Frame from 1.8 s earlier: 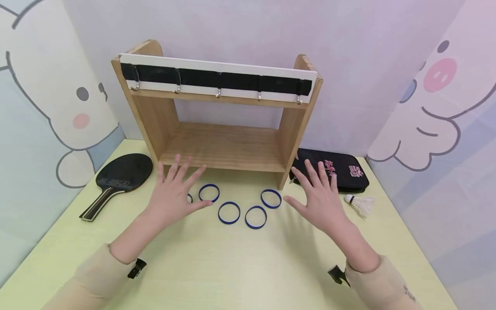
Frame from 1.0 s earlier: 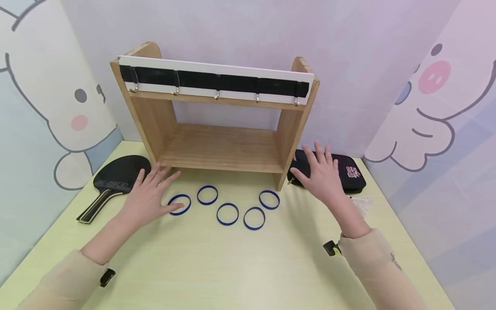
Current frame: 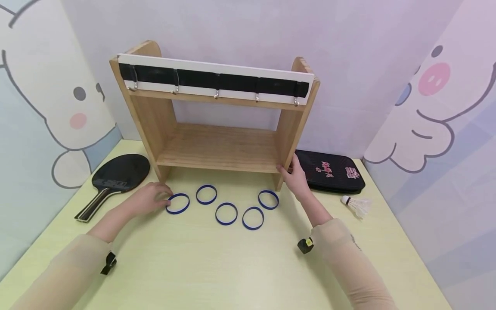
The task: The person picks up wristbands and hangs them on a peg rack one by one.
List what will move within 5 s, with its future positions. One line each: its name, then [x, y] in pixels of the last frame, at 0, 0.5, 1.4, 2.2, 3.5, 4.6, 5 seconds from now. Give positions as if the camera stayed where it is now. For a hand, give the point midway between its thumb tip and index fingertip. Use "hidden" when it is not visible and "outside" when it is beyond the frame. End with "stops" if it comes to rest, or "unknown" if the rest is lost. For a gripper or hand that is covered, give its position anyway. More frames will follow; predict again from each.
blue wristband: [177, 203] [175, 205] [174, 193] [167, 157] [139, 102] stops
left hand: [167, 202] [165, 200] [166, 185] [154, 148] [117, 85] [170, 135] [193, 169]

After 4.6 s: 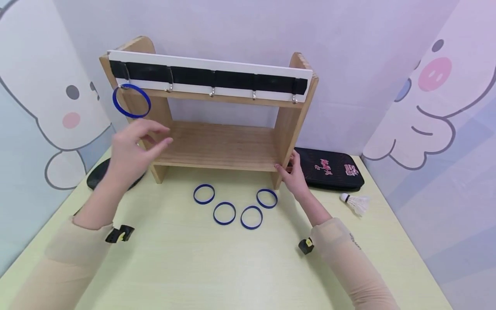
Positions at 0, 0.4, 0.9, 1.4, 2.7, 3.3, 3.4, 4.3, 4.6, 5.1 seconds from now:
blue wristband: [204, 194] [204, 194] [204, 194] [204, 194] [198, 189] [197, 182] [196, 181] [199, 139] [188, 121] [171, 101]
left hand: [165, 135] [190, 169] [200, 197] [200, 206] [199, 193] [198, 177] [198, 175] [185, 130] [172, 108] [151, 86]

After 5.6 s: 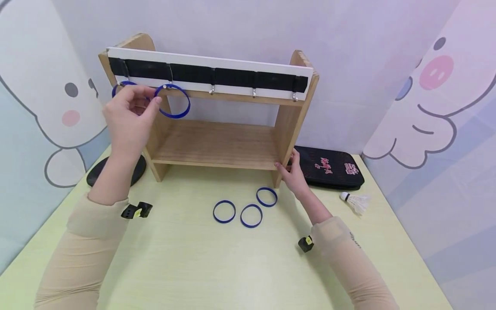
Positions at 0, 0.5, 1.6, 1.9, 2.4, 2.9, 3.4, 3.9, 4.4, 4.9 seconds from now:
blue wristband: [224, 211] [224, 211] [224, 211] [224, 211] [224, 211] [224, 211] [224, 209] [224, 204] [225, 195] [225, 174]
left hand: [152, 90] [170, 107] [226, 192] [228, 206] [225, 207] [223, 206] [223, 201] [224, 196] [222, 185] [219, 166]

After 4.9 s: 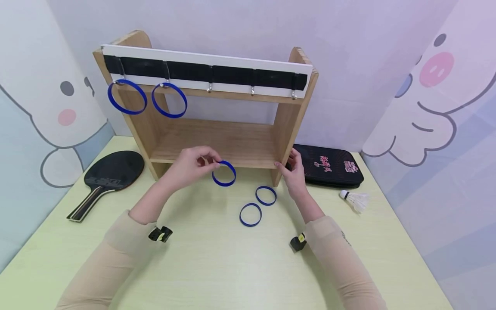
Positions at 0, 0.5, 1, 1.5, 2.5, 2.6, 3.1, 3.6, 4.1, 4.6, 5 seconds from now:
blue wristband: [224, 173] [224, 156] [223, 127] [211, 100] [209, 103] stops
left hand: [218, 165] [215, 147] [206, 115] [192, 92] [201, 118] [208, 127] [234, 166] [242, 190] [245, 202] [248, 208] [247, 209]

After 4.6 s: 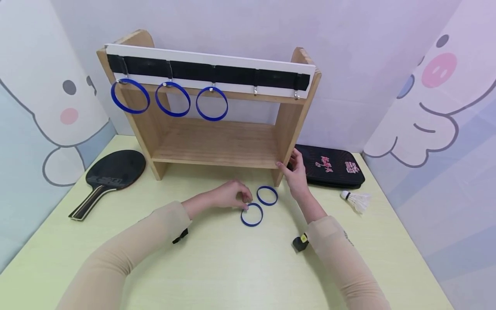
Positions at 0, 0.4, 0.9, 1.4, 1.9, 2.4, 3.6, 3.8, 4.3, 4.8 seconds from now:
blue wristband: [252, 214] [250, 214] [245, 218] [244, 216] [244, 208] [250, 201] [253, 132] [253, 118] [254, 109] [253, 106]
left hand: [249, 208] [248, 209] [247, 211] [248, 208] [247, 200] [250, 193] [239, 123] [238, 111] [238, 100] [239, 97]

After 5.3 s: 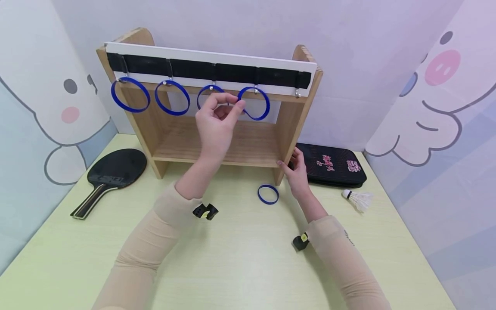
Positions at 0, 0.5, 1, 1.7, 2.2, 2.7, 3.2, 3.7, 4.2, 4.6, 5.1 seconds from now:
blue wristband: [268, 195] [268, 195] [268, 195] [268, 195] [268, 195] [269, 194] [265, 194] [263, 199] [260, 198] [262, 195] [266, 183]
left hand: [240, 99] [236, 112] [245, 146] [258, 193] [261, 200] [261, 202] [258, 200] [257, 199] [259, 197] [262, 194] [264, 180]

